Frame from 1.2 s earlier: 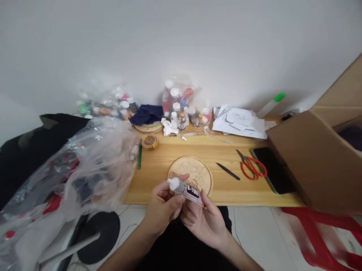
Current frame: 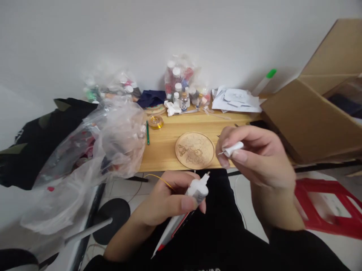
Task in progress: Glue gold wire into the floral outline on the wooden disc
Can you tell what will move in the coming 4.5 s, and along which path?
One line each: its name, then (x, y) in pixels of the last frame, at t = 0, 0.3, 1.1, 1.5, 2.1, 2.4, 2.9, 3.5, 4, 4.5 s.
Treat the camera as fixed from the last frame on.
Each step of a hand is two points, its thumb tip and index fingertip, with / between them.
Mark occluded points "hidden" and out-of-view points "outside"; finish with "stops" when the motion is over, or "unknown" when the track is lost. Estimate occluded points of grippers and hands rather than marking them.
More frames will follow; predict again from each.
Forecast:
B-7000 glue tube: (182, 211) (185, 221) (186, 223) (186, 221) (191, 210) (198, 181) (212, 118) (209, 119) stops
small white glue cap: (234, 149) (231, 166) (227, 169) (227, 167) (224, 158) (199, 136) (191, 111) (189, 118) stops
strand of gold wire: (161, 179) (168, 184) (170, 187) (171, 185) hidden hidden hidden (169, 177) (217, 160) (219, 152)
left hand: (205, 200)/(206, 219) (218, 213)/(212, 231) (221, 223)/(215, 233) (220, 209)/(211, 222) (217, 184)/(213, 201) (209, 159)/(207, 164) (190, 149)/(194, 154) (191, 158)/(204, 173) (200, 159)/(197, 150) (187, 165)/(186, 138)
right hand: (237, 154)/(229, 148) (239, 161)/(223, 168) (233, 166)/(223, 172) (227, 167)/(221, 171) (221, 158)/(217, 160) (212, 158)/(197, 150) (207, 114)/(206, 118) (204, 180)/(194, 184) (222, 161)/(219, 160) (223, 155)/(222, 153)

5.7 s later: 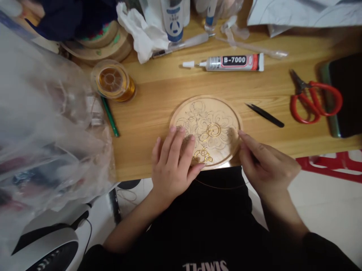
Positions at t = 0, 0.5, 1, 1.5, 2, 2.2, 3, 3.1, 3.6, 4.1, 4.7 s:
strand of gold wire: (232, 131) (229, 129) (229, 129) (227, 131) (210, 132) stops
left hand: (204, 161)/(194, 138) (208, 164)/(197, 138) (210, 166)/(200, 137) (210, 164)/(200, 138) (210, 166)/(201, 138) (210, 165)/(200, 137) (209, 163)/(194, 136) stops
right hand: (245, 143)/(240, 134) (242, 141)/(238, 131) (242, 143)/(236, 129) (232, 140)/(236, 127) (211, 131)/(212, 133) (213, 133)/(212, 133) (217, 133)/(215, 135) (218, 134)/(215, 135) stops

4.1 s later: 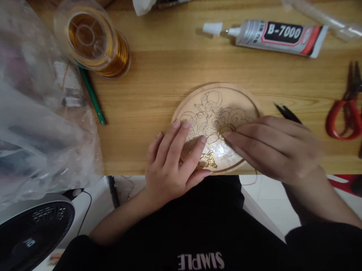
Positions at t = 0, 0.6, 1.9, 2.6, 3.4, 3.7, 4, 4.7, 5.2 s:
strand of gold wire: (222, 134) (221, 133) (221, 133) (225, 134) (250, 164) (250, 170) (254, 159) (263, 144) (261, 141)
black tweezers: (289, 114) (289, 114) (289, 114) (289, 114) (319, 136) (273, 195) (273, 192) (325, 189) outside
left hand: (212, 173)/(204, 139) (213, 173)/(205, 138) (219, 178)/(210, 137) (220, 181)/(208, 140) (213, 174)/(207, 142) (211, 173)/(207, 142) (210, 170)/(207, 141) (212, 172)/(208, 141) (213, 172)/(208, 139)
right hand: (229, 141)/(230, 140) (228, 141)/(231, 140) (230, 139)/(227, 144) (235, 140)/(235, 136) (319, 153)/(309, 140) (255, 193)/(253, 185) (261, 193)/(255, 187) (308, 187)/(304, 181) (346, 195)/(356, 186)

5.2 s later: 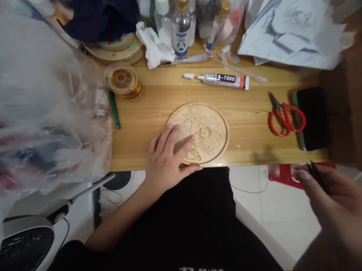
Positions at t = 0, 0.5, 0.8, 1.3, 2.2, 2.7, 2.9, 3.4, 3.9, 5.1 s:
strand of gold wire: (239, 147) (217, 136) (217, 136) (217, 136) (210, 134) (209, 131) (208, 131) (206, 131) (204, 130) (220, 114)
black tweezers: (318, 177) (233, 156) (226, 144) (211, 148) (212, 140) (209, 142) (209, 142) (212, 140) stops
right hand: (292, 172)/(298, 166) (239, 158)/(226, 145) (211, 173)/(209, 140) (195, 142)/(198, 136) (196, 137)/(196, 129) (195, 138)/(191, 133) (195, 138)/(191, 134) (197, 139)/(193, 133) (196, 138)/(192, 133) (199, 143)/(188, 139)

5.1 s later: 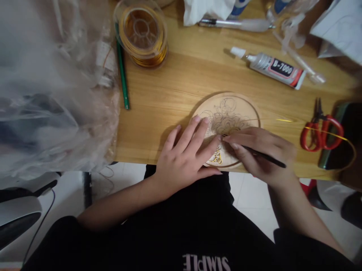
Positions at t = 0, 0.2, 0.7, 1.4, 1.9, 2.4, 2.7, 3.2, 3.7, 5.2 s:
strand of gold wire: (280, 120) (283, 126) (278, 127) (261, 126) (233, 129) (260, 122) (263, 122) (259, 121) (233, 130) (232, 132)
black tweezers: (257, 153) (264, 148) (259, 152) (250, 151) (257, 149) (258, 153) (257, 154) (255, 153) (283, 118) (255, 133)
right hand: (230, 147)/(223, 143) (235, 142)/(231, 138) (230, 143)/(231, 140) (226, 140)/(225, 130) (230, 143)/(229, 134) (231, 146)/(227, 138) (231, 146)/(227, 139) (230, 147)/(229, 136) (258, 141)/(253, 128) (237, 132)/(239, 129)

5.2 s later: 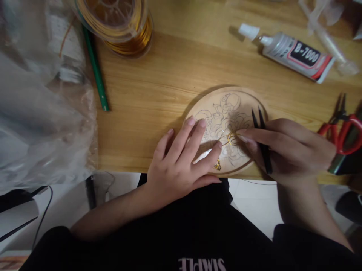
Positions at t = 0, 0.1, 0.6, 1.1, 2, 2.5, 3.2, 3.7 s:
strand of gold wire: (234, 138) (234, 138) (234, 137) (233, 137) (235, 137) (234, 137) (273, 145) (256, 139)
black tweezers: (262, 141) (263, 141) (264, 141) (262, 140) (263, 139) (263, 138) (283, 184) (254, 171)
right hand: (241, 138)/(243, 135) (240, 137)/(242, 135) (241, 138)/(242, 135) (241, 138)/(240, 135) (250, 137)/(239, 135) (241, 137)/(243, 131) (242, 168)/(251, 155) (228, 156)/(229, 149)

